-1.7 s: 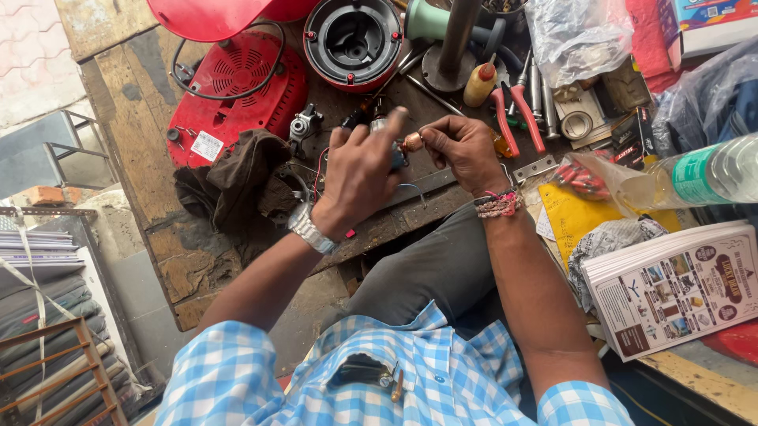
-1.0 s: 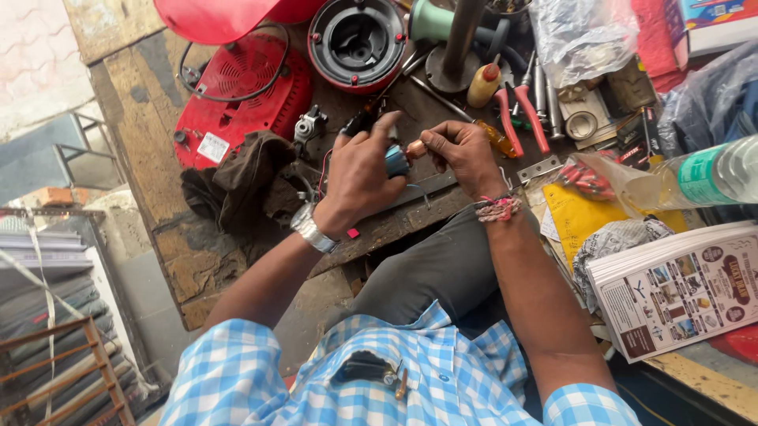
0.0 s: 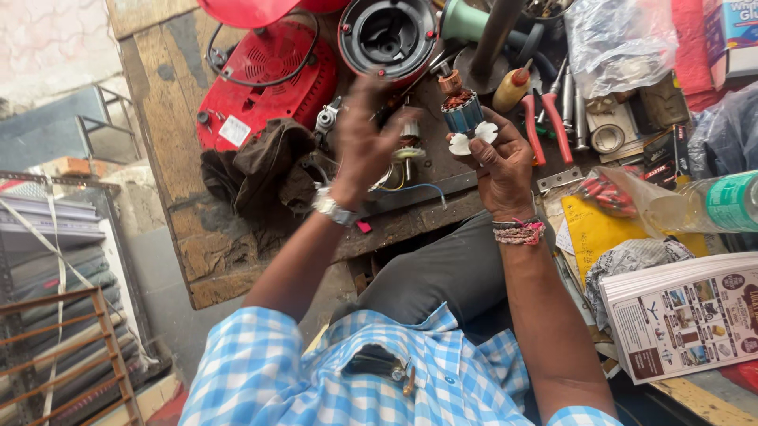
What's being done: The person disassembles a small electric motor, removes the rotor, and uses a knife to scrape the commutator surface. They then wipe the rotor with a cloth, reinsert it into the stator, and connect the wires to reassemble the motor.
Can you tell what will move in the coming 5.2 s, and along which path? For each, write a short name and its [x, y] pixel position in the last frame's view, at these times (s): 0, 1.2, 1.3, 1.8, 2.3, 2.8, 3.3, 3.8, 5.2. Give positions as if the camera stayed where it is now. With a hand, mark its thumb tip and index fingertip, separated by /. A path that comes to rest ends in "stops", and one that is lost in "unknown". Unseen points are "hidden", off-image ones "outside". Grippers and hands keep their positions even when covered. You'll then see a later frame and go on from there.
blue motor rotor with white fan: [462, 114] [453, 117] [452, 116] [456, 112] [460, 116] [459, 120] [458, 112] [451, 115] [447, 124]
small silver bearing bracket: [327, 117] [422, 69] [426, 69] [435, 62] [440, 67] [443, 73] [437, 67] [431, 69] [429, 75]
left hand: [415, 116]/[381, 69] [412, 76]/[417, 57] [416, 77]/[421, 56] [423, 79]/[426, 48] [431, 89]/[437, 50] [432, 92]/[437, 51] [428, 82]/[423, 43] [418, 81]/[402, 38] [435, 77]/[430, 41]
right hand: [476, 142]/[478, 109] [468, 139]/[472, 109] [468, 138]/[472, 112] [457, 148]/[478, 110] [511, 130]/[467, 126] [515, 125]/[462, 139] [451, 158]/[487, 116] [436, 158]/[483, 108] [433, 158]/[472, 123]

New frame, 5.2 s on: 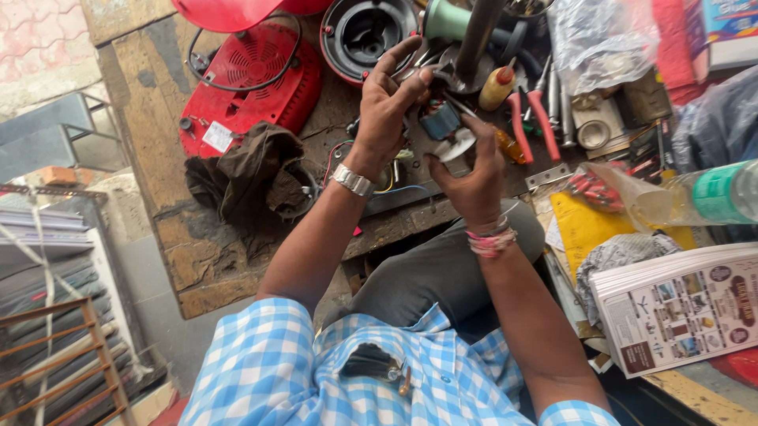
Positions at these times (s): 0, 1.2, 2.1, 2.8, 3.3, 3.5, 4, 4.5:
blue motor rotor with white fan: [439, 121] [443, 114] [479, 120] [483, 122] [487, 131] [485, 130] [479, 141] [502, 204]
small silver bearing bracket: [420, 71] [426, 65] [336, 99] stops
flat grey metal file blade: [400, 198] [400, 198] [400, 198] [400, 198] [400, 198] [412, 205] [421, 239] [478, 205]
left hand: [426, 73]/[420, 36] [419, 70]/[404, 42] [340, 100]/[314, 56] [399, 198]/[397, 181] [324, 223]/[328, 201] [326, 221]/[334, 200] [348, 251]/[346, 230] [386, 202]/[388, 189]
right hand: [426, 155]/[464, 119] [432, 150]/[452, 121] [514, 126]/[481, 126] [497, 140]/[482, 116] [516, 130]/[478, 123] [509, 129]/[478, 122] [498, 138]/[474, 130] [489, 219]/[512, 180]

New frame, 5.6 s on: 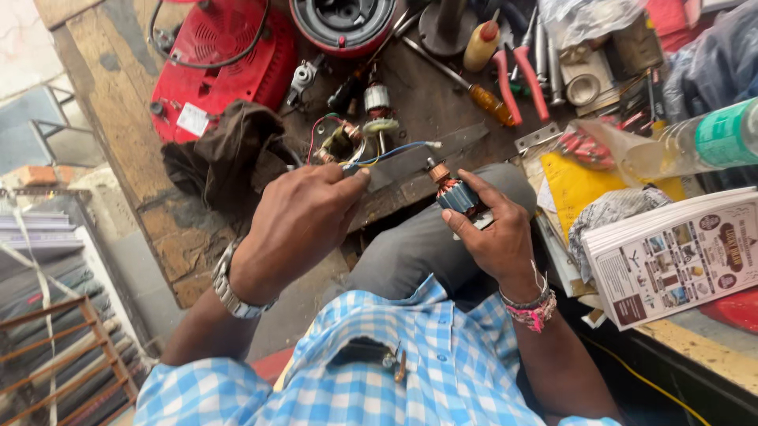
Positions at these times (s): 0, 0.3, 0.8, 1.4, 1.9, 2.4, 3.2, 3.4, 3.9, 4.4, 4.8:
flat grey metal file blade: [415, 160] [419, 158] [418, 160] [418, 157] [419, 159] [422, 160] [417, 156] [415, 157] [416, 155] [417, 153] [421, 143]
right hand: [449, 215]/[465, 175] [455, 215]/[461, 182] [446, 221]/[460, 183] [474, 198]/[469, 170] [476, 198]/[467, 175] [468, 197]/[458, 176] [461, 199]/[475, 169] [459, 201]/[474, 167] [452, 218]/[469, 178] [454, 206]/[476, 163] [448, 208]/[465, 174]

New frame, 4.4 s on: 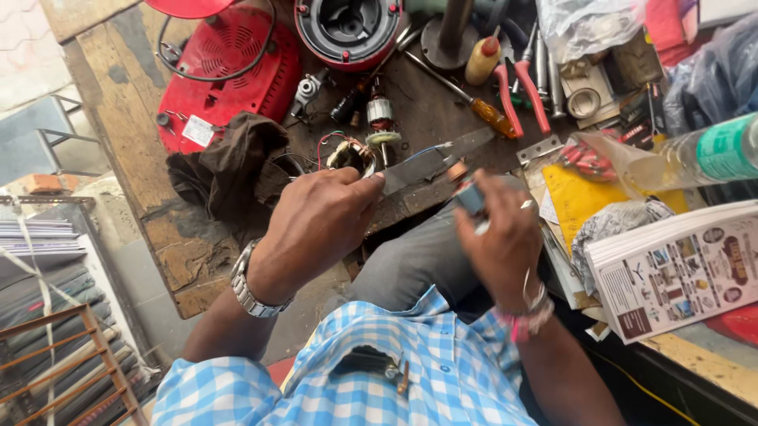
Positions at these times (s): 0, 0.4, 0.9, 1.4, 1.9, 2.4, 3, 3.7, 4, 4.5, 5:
blue motor rotor with white fan: [470, 198] [462, 200] [459, 201] [472, 192] [471, 202] [470, 205] [486, 179] [484, 184] [486, 183] [491, 184] [494, 179]
right hand: [459, 211]/[481, 169] [452, 214]/[470, 180] [459, 213]/[464, 188] [475, 193]/[473, 183] [466, 206]/[476, 185] [458, 220]/[476, 185] [473, 198]/[490, 159] [476, 194]/[488, 168] [475, 193]/[488, 168] [473, 195]/[496, 169] [483, 187]/[500, 162]

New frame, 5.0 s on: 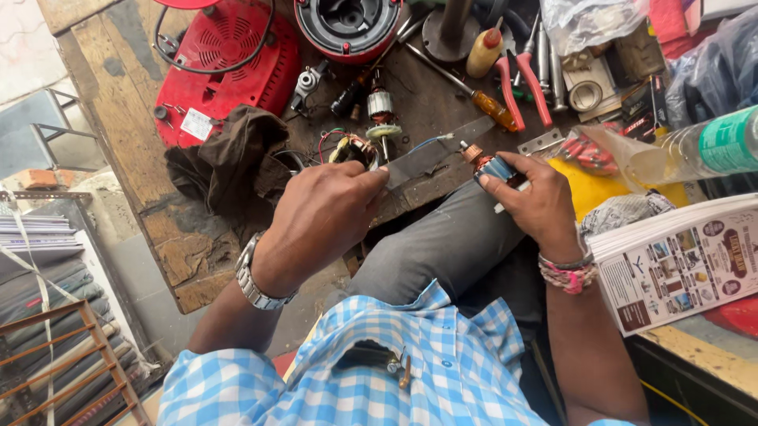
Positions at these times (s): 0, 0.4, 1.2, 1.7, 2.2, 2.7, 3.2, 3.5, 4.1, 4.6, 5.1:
blue motor rotor with white fan: [494, 173] [494, 174] [506, 205] [500, 198] [470, 186] [477, 187] [489, 181] [492, 179] [382, 224] [370, 226] [394, 220]
flat grey metal file blade: [426, 155] [426, 156] [426, 155] [425, 157] [423, 157] [409, 170] [403, 182] [422, 165] stops
dark brown cloth rag: [225, 160] [225, 160] [225, 160] [225, 160] [225, 160] [225, 160] [225, 160] [225, 160] [289, 148] [290, 159] [321, 148]
left hand: [377, 193]/[380, 183] [382, 197]/[376, 187] [376, 194]/[375, 184] [373, 198]/[373, 186] [375, 195]/[370, 187] [370, 207]/[365, 201] [339, 235]/[342, 215] [275, 195]/[271, 183] [274, 191]/[259, 155] [270, 191]/[255, 170] [301, 155]/[299, 131]
right hand: [483, 181]/[501, 156] [480, 184]/[503, 157] [527, 205]/[495, 183] [526, 187]/[489, 189] [456, 201]/[470, 164] [462, 202]/[478, 169] [473, 194]/[490, 163] [478, 190]/[495, 162] [374, 242]/[379, 193] [358, 249]/[371, 200] [381, 240]/[398, 194]

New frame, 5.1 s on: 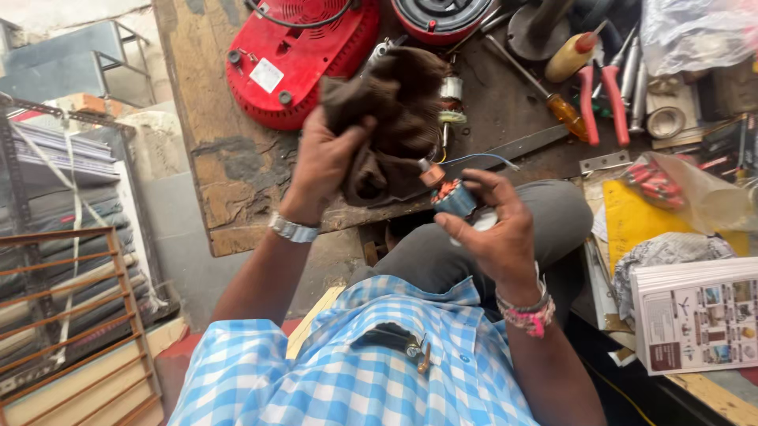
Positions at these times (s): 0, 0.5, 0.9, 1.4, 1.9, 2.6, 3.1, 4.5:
blue motor rotor with white fan: [455, 200] [443, 190] [441, 186] [455, 170] [421, 167] [429, 172] [431, 164] [500, 137]
dark brown cloth rag: [385, 118] [420, 125] [419, 107] [236, 157] [249, 144] stops
clear plastic bag: [699, 33] [699, 33] [699, 33] [699, 33] [699, 33] [699, 33] outside [666, 36]
left hand: [372, 120]/[373, 96] [413, 138]/[413, 112] [400, 114]/[410, 95] [322, 165]/[289, 114] [440, 185]/[432, 156] [447, 196]/[444, 142] [455, 183]/[444, 136] [512, 158]/[503, 106]
right hand: [439, 217]/[463, 174] [426, 211]/[447, 170] [436, 205]/[448, 160] [447, 188]/[462, 145] [462, 177]/[468, 153] [508, 143]/[515, 93] [727, 27]/[734, 1] outside

